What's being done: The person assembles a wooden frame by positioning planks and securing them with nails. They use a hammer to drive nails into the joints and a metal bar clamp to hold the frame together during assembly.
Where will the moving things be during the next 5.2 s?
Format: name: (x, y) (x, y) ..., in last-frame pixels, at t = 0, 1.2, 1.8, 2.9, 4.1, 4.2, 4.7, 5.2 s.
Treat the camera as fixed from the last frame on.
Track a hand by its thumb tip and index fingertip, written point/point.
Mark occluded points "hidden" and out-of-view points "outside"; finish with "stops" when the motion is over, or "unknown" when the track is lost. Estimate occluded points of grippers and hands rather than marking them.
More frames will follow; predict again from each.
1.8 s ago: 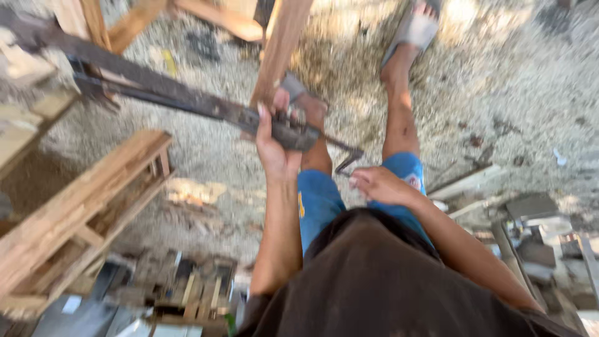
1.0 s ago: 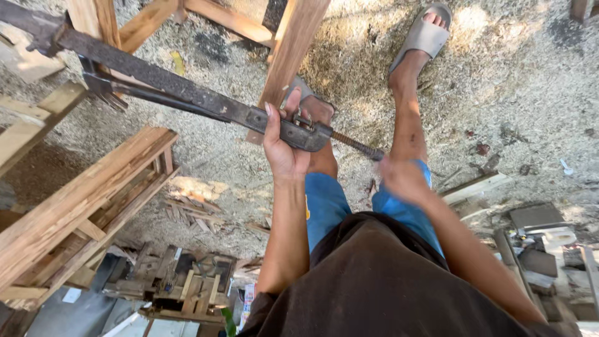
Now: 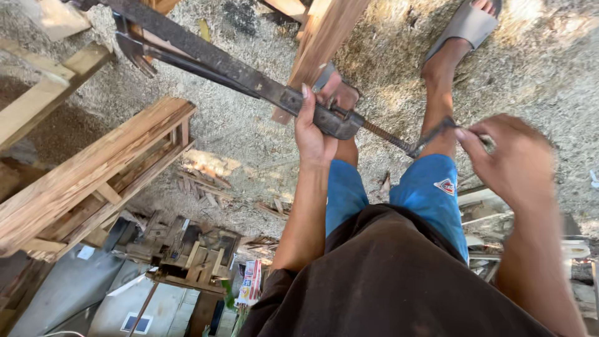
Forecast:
long metal bar clamp: (220, 64) outside outside outside outside hidden hidden hidden
right hand: (446, 139)/(462, 131) outside outside outside outside outside outside outside

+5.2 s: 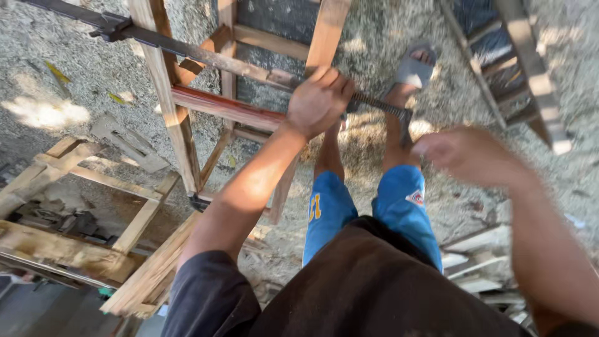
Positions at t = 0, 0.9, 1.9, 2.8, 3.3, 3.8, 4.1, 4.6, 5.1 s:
long metal bar clamp: (208, 58) (214, 64) (206, 73) (206, 62) (228, 68) (228, 64) (227, 63) (217, 63) (224, 65)
left hand: (343, 98)/(345, 85) (344, 103)/(342, 93) (347, 124)/(342, 117) (360, 101)/(357, 94) (372, 101)/(370, 92) (370, 89)/(364, 84) (366, 86)/(361, 79) (363, 90)/(356, 86) (367, 92)/(360, 90)
right hand: (418, 137)/(418, 137) (388, 133)/(392, 106) (377, 178)/(374, 190) (392, 167)/(402, 181) (381, 127)/(397, 129) (386, 150)/(407, 145) (399, 119)/(415, 94) (393, 104)/(404, 93) (393, 17)/(404, 41)

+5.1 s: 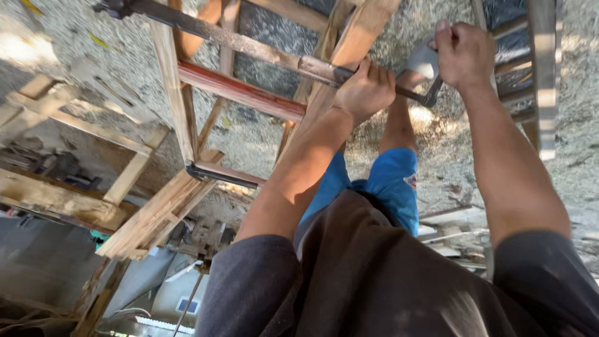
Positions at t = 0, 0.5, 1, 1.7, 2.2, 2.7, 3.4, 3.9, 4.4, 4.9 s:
long metal bar clamp: (239, 41) (230, 36) (229, 30) (263, 42) (304, 48) (291, 59) (291, 59) (291, 59) (249, 44) (239, 36)
claw hammer with black handle: (215, 175) (215, 175) (215, 175) (215, 175) (215, 175) (207, 173) (208, 177) (321, 75) outside outside
left hand: (384, 83)/(377, 80) (379, 79)/(376, 71) (367, 77)/(358, 67) (375, 82)/(371, 67) (397, 73)/(400, 56) (257, 161)/(244, 170) (243, 179)/(247, 180) (391, 186)/(376, 166) (304, 49)/(321, 43) (300, 41)/(322, 46)
right hand: (431, 14)/(436, 39) (411, 53)/(446, 27) (409, 88)/(425, 55) (421, 93)/(408, 112) (431, 88)/(415, 116) (446, 192)/(445, 190) (341, 178)/(349, 171) (328, 115)/(339, 102) outside outside

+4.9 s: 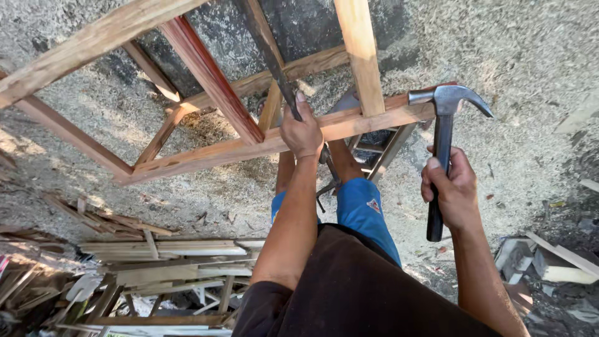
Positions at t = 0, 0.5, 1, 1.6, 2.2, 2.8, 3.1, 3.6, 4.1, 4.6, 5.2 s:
long metal bar clamp: (271, 61) (269, 57) (262, 51) (268, 53) (287, 77) (296, 88) (277, 62) (271, 66) (276, 73) (273, 64) (287, 86)
claw hammer with black handle: (443, 150) (441, 140) (425, 146) (421, 146) (302, 109) (292, 95) (300, 143) (339, 164) (328, 121) (300, 56) (431, 140)
left hand: (301, 96)/(307, 106) (302, 95)/(308, 105) (300, 94)/(307, 108) (303, 96)/(309, 107) (312, 98)/(309, 105) (317, 100)/(314, 106) (312, 107)/(313, 111) (301, 103)/(309, 107) (302, 98)/(305, 105) (312, 103)/(307, 104) (306, 100)/(310, 107)
right hand: (433, 159)/(431, 151) (441, 138)/(444, 112) (413, 147)/(423, 121) (418, 146)/(426, 119) (330, 127)/(334, 128) (304, 85)/(307, 82) (304, 171)/(309, 163) (323, 178)/(323, 172) (330, 142)/(332, 140) (305, 63)/(308, 66) (455, 140)/(421, 145)

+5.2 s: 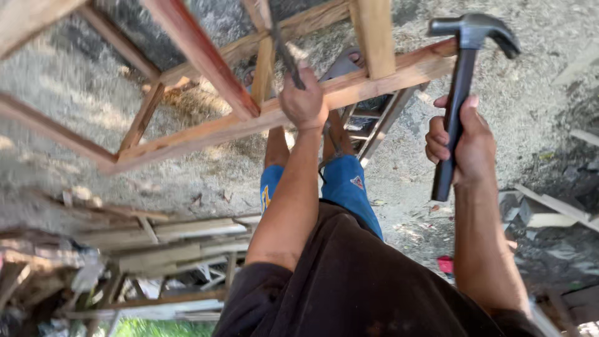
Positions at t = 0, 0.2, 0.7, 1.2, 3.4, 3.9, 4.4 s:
long metal bar clamp: (281, 47) (272, 32) (266, 21) (275, 39) (310, 91) stops
claw hammer with black handle: (459, 98) (453, 105) (435, 107) (439, 116) (320, 184) (314, 181) (316, 179)
right hand: (473, 98)/(434, 105) (473, 96)/(435, 107) (453, 101)/(420, 116) (436, 139)/(417, 135) (321, 184)/(316, 183) (316, 180)/(311, 179) (318, 179)/(313, 178)

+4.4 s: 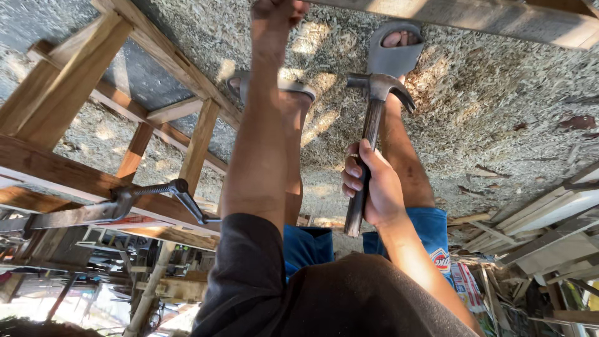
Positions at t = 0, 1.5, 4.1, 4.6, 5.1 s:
claw hammer with black handle: (367, 145) (250, 188) outside outside (35, 139)
left hand: outside (242, 248)/(235, 231) unknown
right hand: (366, 142)/(353, 153) (259, 217)/(275, 215) outside (5, 231)/(7, 206) (74, 169)/(82, 151)

